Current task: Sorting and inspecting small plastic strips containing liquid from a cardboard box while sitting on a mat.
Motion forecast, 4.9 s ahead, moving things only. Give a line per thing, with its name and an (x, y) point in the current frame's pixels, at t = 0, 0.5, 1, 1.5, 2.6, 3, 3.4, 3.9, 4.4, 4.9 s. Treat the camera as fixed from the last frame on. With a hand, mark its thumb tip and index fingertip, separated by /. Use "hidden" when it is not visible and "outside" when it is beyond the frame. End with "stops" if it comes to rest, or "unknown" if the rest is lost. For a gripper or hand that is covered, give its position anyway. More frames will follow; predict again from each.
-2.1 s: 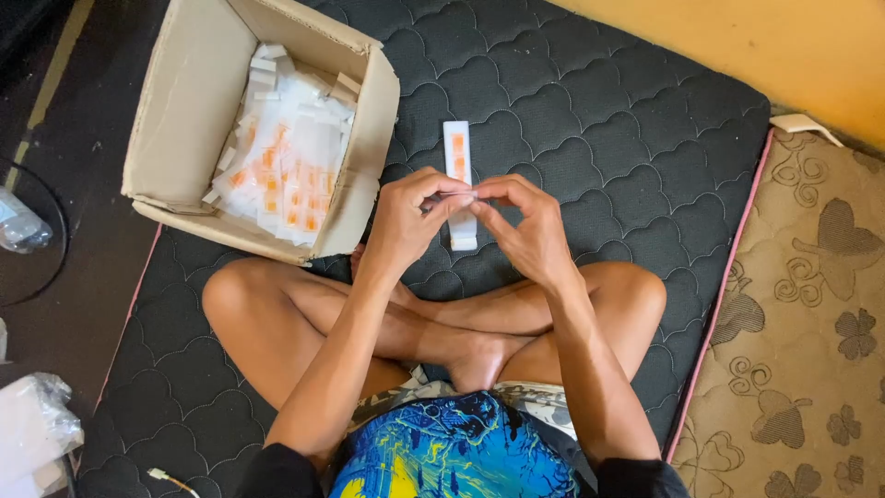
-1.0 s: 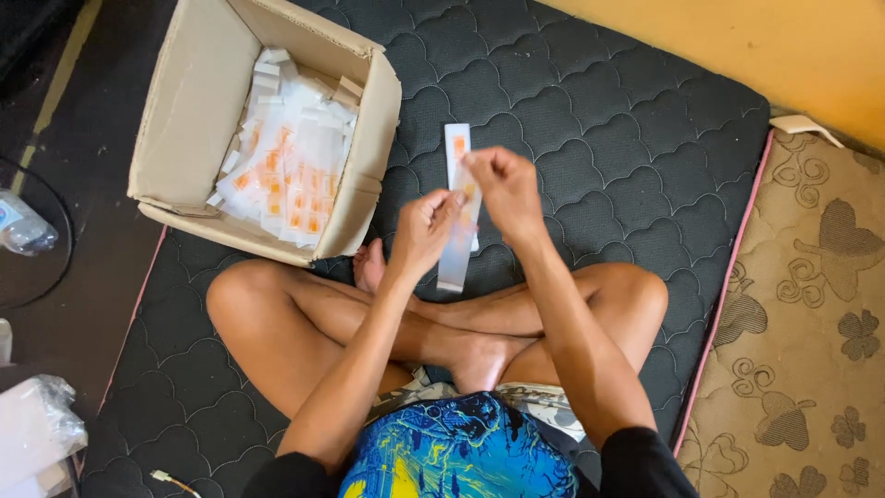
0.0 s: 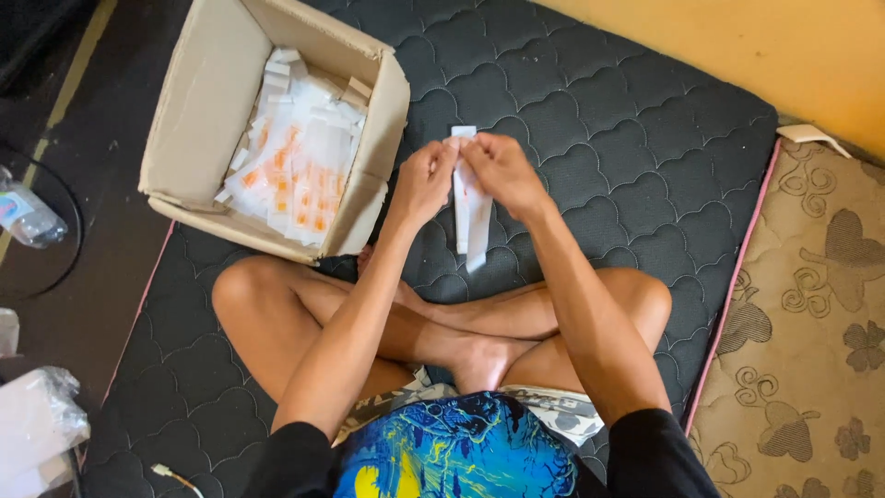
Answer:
translucent plastic strip with orange marks: (477, 205) (467, 184) (456, 178) (431, 240) (447, 213) (446, 210) (455, 208) (456, 197) (470, 207) (457, 211)
left hand: (451, 139)/(451, 168) (412, 116)/(429, 143) (406, 120)/(421, 134) (479, 178)/(486, 194) (456, 215)/(464, 199) (420, 205)/(424, 188) (418, 207)/(422, 196) (418, 191)/(421, 183) (446, 173)/(454, 150) (440, 160)/(444, 161)
right hand: (463, 143)/(460, 163) (472, 194)/(479, 221) (490, 226)/(488, 250) (469, 163)/(464, 160) (460, 189)/(451, 202) (488, 201)/(491, 209) (505, 200)/(510, 210) (522, 204)/(514, 198) (469, 200)/(469, 206) (466, 222)/(467, 216)

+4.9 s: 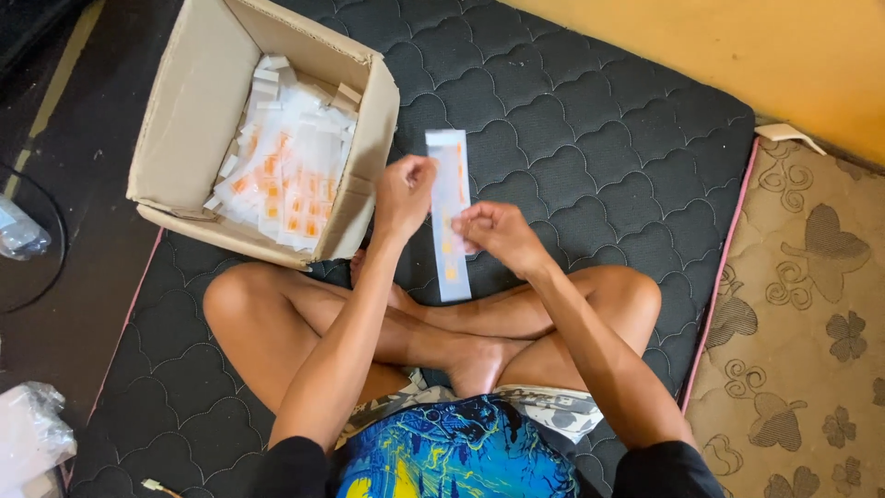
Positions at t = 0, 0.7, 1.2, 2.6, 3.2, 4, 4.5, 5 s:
translucent plastic strip with orange marks: (448, 216) (464, 226) (463, 202) (460, 194) (458, 192) (448, 186) stops
left hand: (430, 166)/(435, 167) (441, 162)/(427, 121) (450, 194)/(455, 192) (449, 216)/(447, 197) (450, 217)/(446, 196) (338, 208)/(311, 188) (326, 198)/(324, 200) (337, 187)/(336, 187)
right hand: (457, 227)/(458, 221) (504, 212)/(492, 218) (475, 174)/(479, 183) (467, 187)/(470, 182) (469, 184)/(474, 179) (336, 192)/(337, 186) stops

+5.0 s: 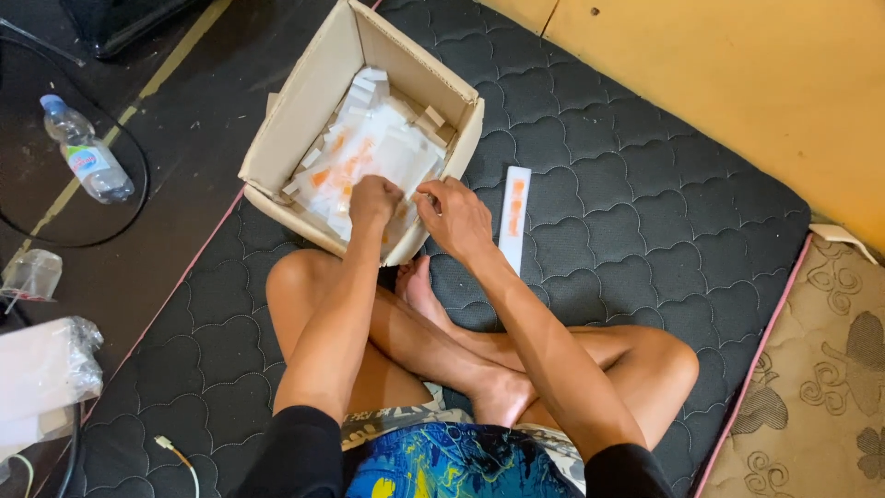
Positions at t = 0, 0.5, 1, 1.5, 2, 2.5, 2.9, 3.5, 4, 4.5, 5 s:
translucent plastic strip with orange marks: (409, 177) (423, 91) (535, 225) (528, 241) (547, 218) (535, 220) (529, 216) (512, 214) (511, 210) (525, 231) (512, 211)
left hand: (399, 196)/(397, 197) (424, 110)/(424, 101) (540, 232)/(539, 220) (526, 219)/(529, 230) (513, 272)/(516, 278) (514, 272)/(520, 278) (521, 196)/(515, 204) (488, 163)/(483, 163) (480, 157)/(477, 161) (511, 179)/(509, 183) (482, 162)/(479, 168)
right hand: (416, 198)/(417, 195) (457, 184)/(448, 167) (566, 191)/(555, 191) (538, 206)/(538, 215) (565, 171)/(562, 182) (559, 182)/(549, 191) (536, 189)/(530, 198) (531, 251)/(525, 269) (538, 261)/(534, 277) (521, 237)/(523, 225) (535, 273)/(533, 266)

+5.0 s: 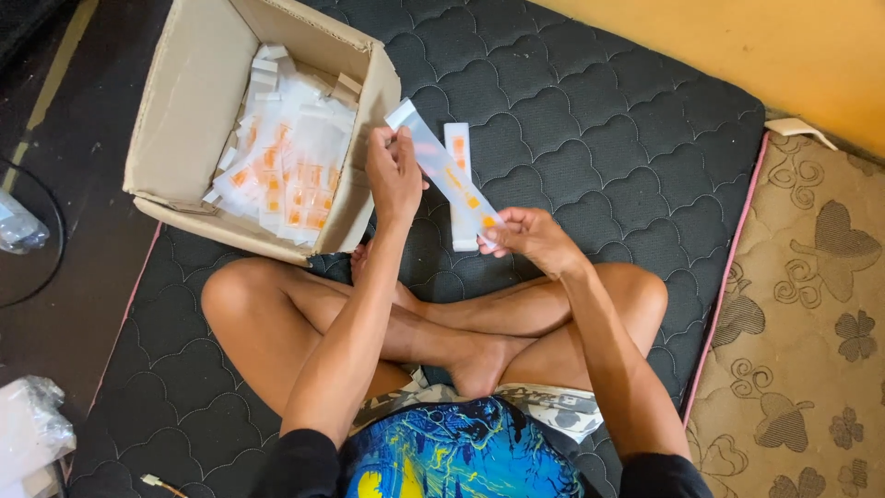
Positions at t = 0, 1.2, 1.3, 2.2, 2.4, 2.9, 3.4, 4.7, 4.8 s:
translucent plastic strip with orange marks: (447, 176) (476, 171) (475, 172) (465, 223) (461, 221) (451, 214) (474, 202) (462, 196) (471, 198)
left hand: (400, 129)/(401, 136) (447, 189)/(452, 172) (461, 181)/(456, 176) (454, 233)/(454, 243) (449, 232)/(449, 244) (463, 181)/(459, 201) (443, 233)/(446, 237) (424, 231)/(432, 225) (431, 231)/(440, 225)
right hand: (486, 236)/(484, 228) (476, 177)/(478, 152) (473, 176)/(477, 150) (499, 145)/(496, 146) (508, 143)/(506, 144) (473, 166)/(474, 162) (523, 138)/(523, 137) (478, 183)/(479, 187) (441, 222)/(448, 217)

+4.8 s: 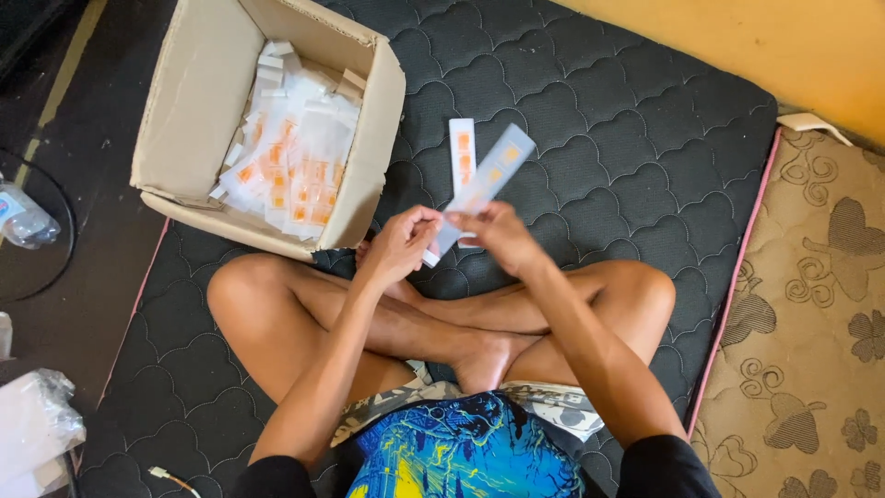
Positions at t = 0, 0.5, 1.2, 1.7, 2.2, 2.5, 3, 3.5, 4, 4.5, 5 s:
translucent plastic strip with orange marks: (476, 194) (469, 211) (467, 210) (462, 216) (464, 205) (468, 191) (474, 183) (467, 181) (468, 191) (471, 211) (508, 170)
left hand: (436, 228)/(445, 221) (429, 239)/(437, 232) (442, 182)/(433, 157) (445, 161)/(440, 162) (470, 192)/(467, 200) (469, 203)/(453, 212) (473, 202)/(479, 187) (462, 199)/(466, 203) (466, 203)/(447, 170) (477, 206)/(479, 202) (463, 218)/(465, 219)
right hand: (446, 218)/(452, 214) (517, 151)/(507, 158) (467, 201)/(463, 196) (466, 225)/(470, 229) (476, 189)/(480, 163) (474, 190)/(482, 202) (487, 175)/(483, 202) (478, 187)/(469, 181) (482, 185)/(472, 183) (485, 174)/(487, 195) (555, 154)/(546, 162)

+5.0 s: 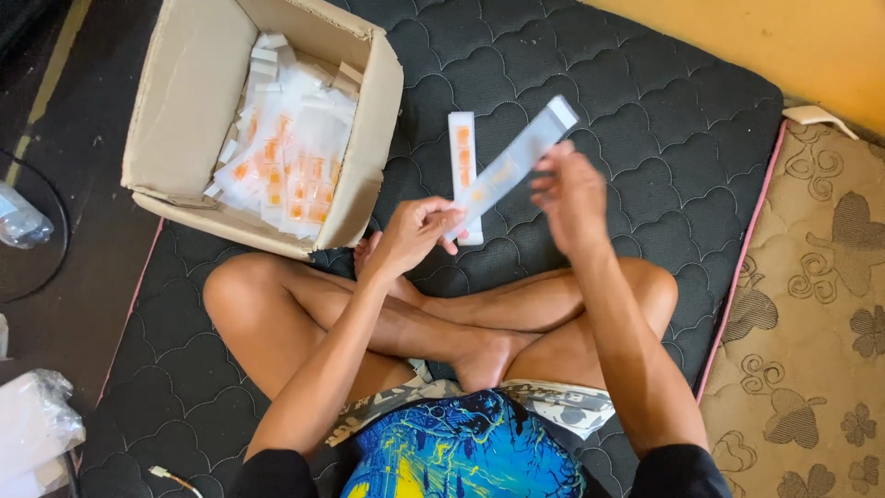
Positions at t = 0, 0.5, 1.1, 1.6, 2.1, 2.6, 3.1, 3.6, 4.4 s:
translucent plastic strip with orange marks: (509, 167) (496, 181) (482, 201) (473, 234) (469, 203) (462, 179) stops
left hand: (463, 217)/(465, 217) (448, 225)/(452, 224) (445, 223)/(454, 223) (445, 190)/(450, 190) (427, 144)/(421, 132) (446, 144)/(439, 137) (453, 206)/(443, 186) (458, 216)/(451, 189) (461, 221)/(453, 189)
right hand: (557, 150)/(547, 158) (519, 162)/(502, 170) (505, 181)/(504, 159) (467, 207)/(456, 213) (486, 211)/(475, 223) (479, 222)/(473, 223) (481, 206)/(482, 207) stops

